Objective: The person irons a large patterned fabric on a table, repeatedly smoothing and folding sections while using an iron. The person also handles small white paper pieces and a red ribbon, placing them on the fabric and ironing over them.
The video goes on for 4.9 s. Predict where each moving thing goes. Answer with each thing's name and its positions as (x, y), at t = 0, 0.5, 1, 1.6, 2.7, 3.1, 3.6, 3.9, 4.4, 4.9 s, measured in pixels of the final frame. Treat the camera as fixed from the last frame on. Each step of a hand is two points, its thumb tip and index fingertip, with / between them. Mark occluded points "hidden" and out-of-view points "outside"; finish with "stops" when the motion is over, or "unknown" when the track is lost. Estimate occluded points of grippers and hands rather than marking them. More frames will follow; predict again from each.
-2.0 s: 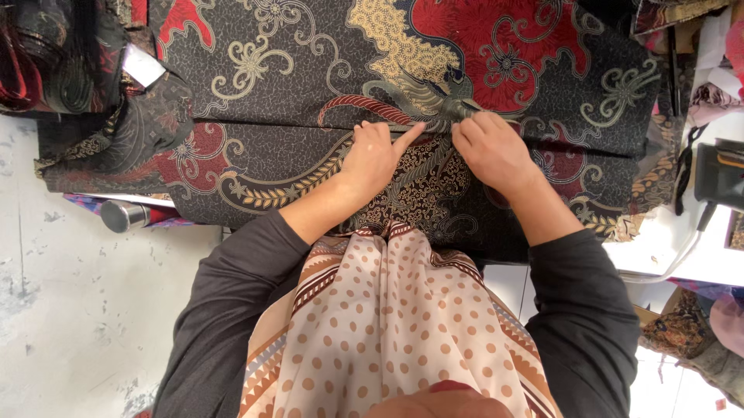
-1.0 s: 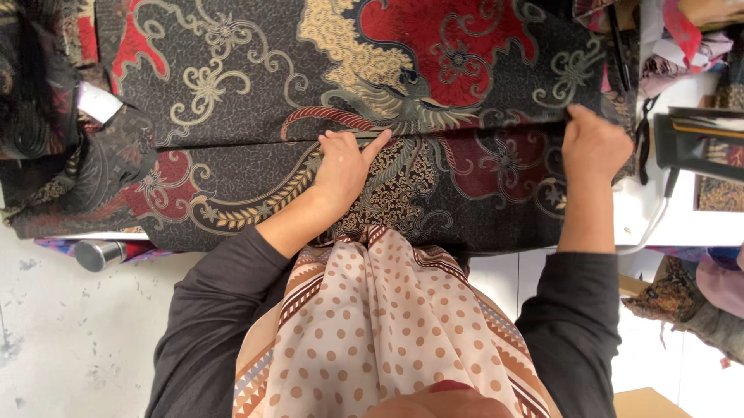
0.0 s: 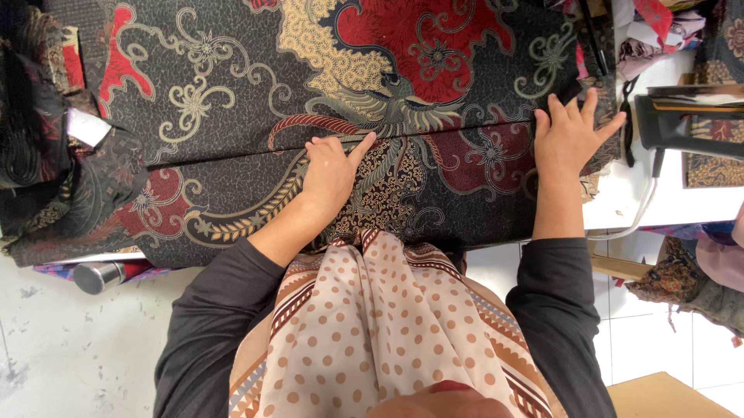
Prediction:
black and red batik fabric: (355, 120) (354, 117) (355, 114) (349, 103) (341, 81) (334, 80) (297, 77) (302, 71) (289, 62) (272, 51)
gray electric iron: (694, 118) (694, 118) (694, 118) hidden (333, 136) (292, 139) (264, 152) (263, 153) (242, 154) (203, 159)
left hand: (341, 158)/(371, 126) (342, 156)/(370, 125) (340, 156)/(369, 124) (338, 147)/(368, 116) (258, 135)/(262, 119) (259, 137)/(247, 103) (123, 159)/(124, 155) (139, 150)/(138, 153) (134, 153)/(103, 150) (134, 156)/(81, 145)
right hand: (543, 114)/(555, 103) (376, 180)/(380, 134) (480, 143)/(502, 105) unknown

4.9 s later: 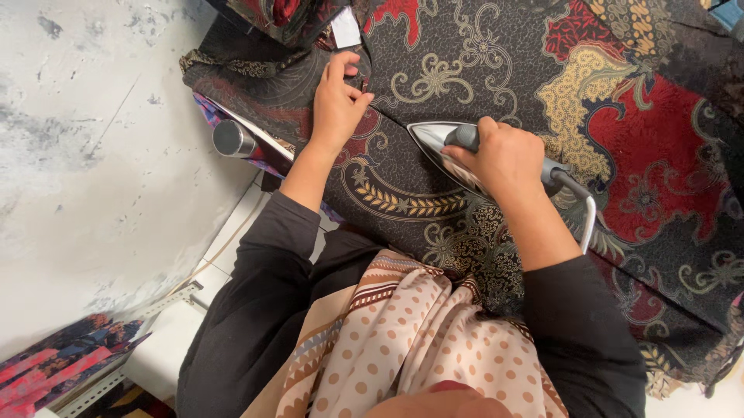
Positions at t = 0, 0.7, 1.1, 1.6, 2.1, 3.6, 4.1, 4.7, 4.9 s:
black and red batik fabric: (521, 122) (525, 126) (526, 124) (526, 126) (529, 131) (524, 206) (529, 209) (519, 203) (516, 202)
gray electric iron: (479, 159) (452, 135) (453, 134) (453, 135) (455, 141) outside outside stops
left hand: (370, 96)/(356, 60) (372, 84)/(364, 54) (366, 72)/(359, 75) (360, 79)/(352, 77) (381, 98)/(368, 101) (392, 130)/(390, 103) (479, 235)/(496, 199) (474, 233)/(487, 199) (473, 235)/(490, 203)
right hand: (444, 155)/(486, 143) (417, 134)/(458, 119) (418, 135)/(459, 120) (418, 134)/(458, 119) (420, 140)/(461, 125) outside outside (669, 363)/(687, 370) (673, 347)/(678, 355)

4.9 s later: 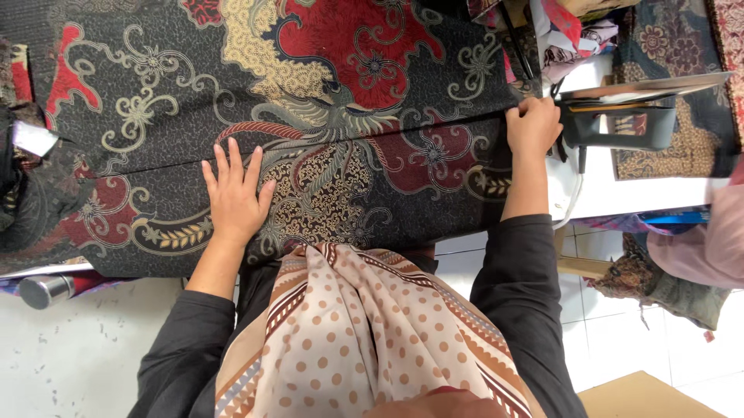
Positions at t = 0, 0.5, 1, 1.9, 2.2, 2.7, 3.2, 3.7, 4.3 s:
left hand: (274, 181)/(258, 148) (276, 180)/(260, 148) (273, 174)/(255, 145) (285, 167)/(275, 143) (380, 152)/(393, 122) (378, 146)/(397, 110) (373, 148)/(402, 122) stops
right hand: (513, 108)/(521, 110) (467, 134)/(480, 110) (500, 79)/(497, 76) (415, 152)/(426, 117) (443, 128)/(439, 114) (459, 89)/(456, 92) (492, 119)/(496, 102) (498, 97)/(501, 87) (488, 103)/(485, 100)

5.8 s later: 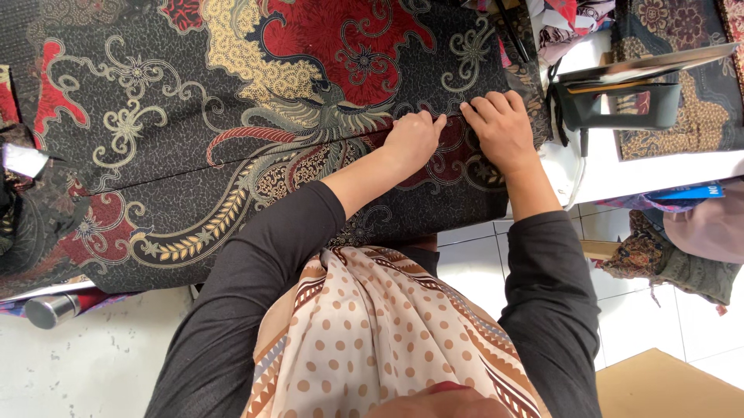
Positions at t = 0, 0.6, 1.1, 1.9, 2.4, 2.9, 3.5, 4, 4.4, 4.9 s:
gray electric iron: (622, 93) (622, 93) (622, 93) (622, 93) (504, 139) (509, 117) (447, 107) (479, 99) (448, 96) (435, 96)
left hand: (415, 140)/(443, 114) (417, 139)/(444, 113) (415, 136)/(438, 111) (409, 135)/(442, 111) (413, 135)/(444, 112) (416, 133)/(437, 109) (387, 128)/(403, 121) (386, 124)/(397, 111) (376, 115)/(392, 89) (376, 104)/(385, 75)
right hand: (475, 120)/(463, 105) (493, 85)/(490, 74) (491, 102)/(491, 85) (598, 113)/(662, 128) (479, 115)/(510, 111) (484, 89)/(519, 81) (416, 91)/(451, 77) (452, 119)/(486, 102) (422, 122)/(453, 104) (412, 122)/(442, 105)

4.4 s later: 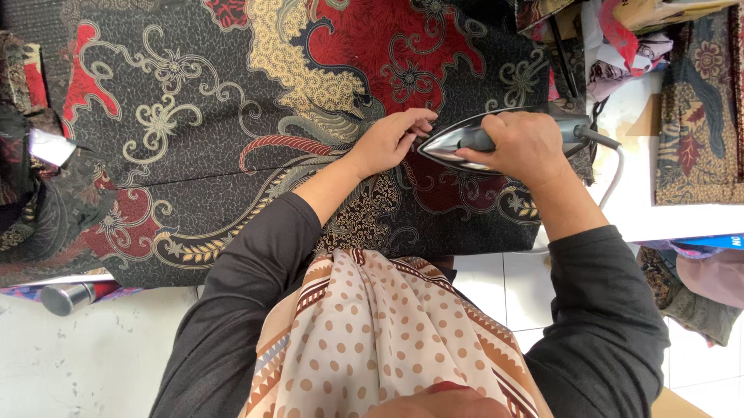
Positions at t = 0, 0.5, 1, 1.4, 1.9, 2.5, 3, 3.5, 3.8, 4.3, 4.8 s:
gray electric iron: (502, 142) (487, 140) (545, 185) (419, 166) (446, 167) (541, 162) (596, 223) (349, 178) (349, 184) (442, 174) (654, 145)
left hand: (411, 138)/(432, 115) (414, 130)/(426, 101) (332, 182)/(330, 145) (344, 196)/(335, 156) (343, 198)/(334, 157) (344, 197)/(335, 156) (241, 187)/(214, 152) (186, 209)/(158, 182) (175, 218)/(144, 192) (173, 215)/(144, 188) (166, 211)/(138, 181)
right hand: (460, 152)/(496, 138) (449, 150)/(483, 137) (497, 171)/(535, 158) (385, 167)/(416, 148) (415, 160)/(448, 143) (515, 140)/(551, 141) (547, 185)/(592, 185) (331, 177)/(357, 158) (333, 177)/(358, 157) (424, 168)/(453, 149) (676, 126)/(683, 133)

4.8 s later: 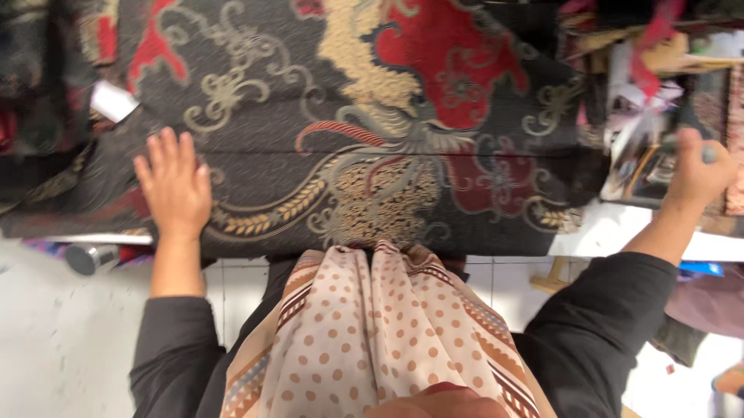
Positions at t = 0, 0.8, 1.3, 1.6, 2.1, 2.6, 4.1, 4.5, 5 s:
black and red batik fabric: (366, 128) (364, 125) (364, 131) (359, 119) (359, 122) (357, 119) (337, 128) (337, 127) (322, 126)
gray electric iron: (663, 157) (729, 167) stops
left hand: (206, 169)/(185, 135) (214, 172)/(208, 152) (219, 167)/(209, 150) (351, 167)/(354, 145) (451, 164)/(479, 142) (453, 155)/(477, 133) (470, 90)/(480, 67) (471, 111)/(491, 88) (447, 91)/(479, 53)
right hand: (680, 143)/(684, 152) (553, 157)/(561, 146) (612, 117)/(602, 114) (580, 135)/(578, 129) (574, 113)/(576, 106) (580, 120)/(579, 111) (527, 153)/(537, 131) (495, 88)/(508, 79) (515, 59)/(532, 53)

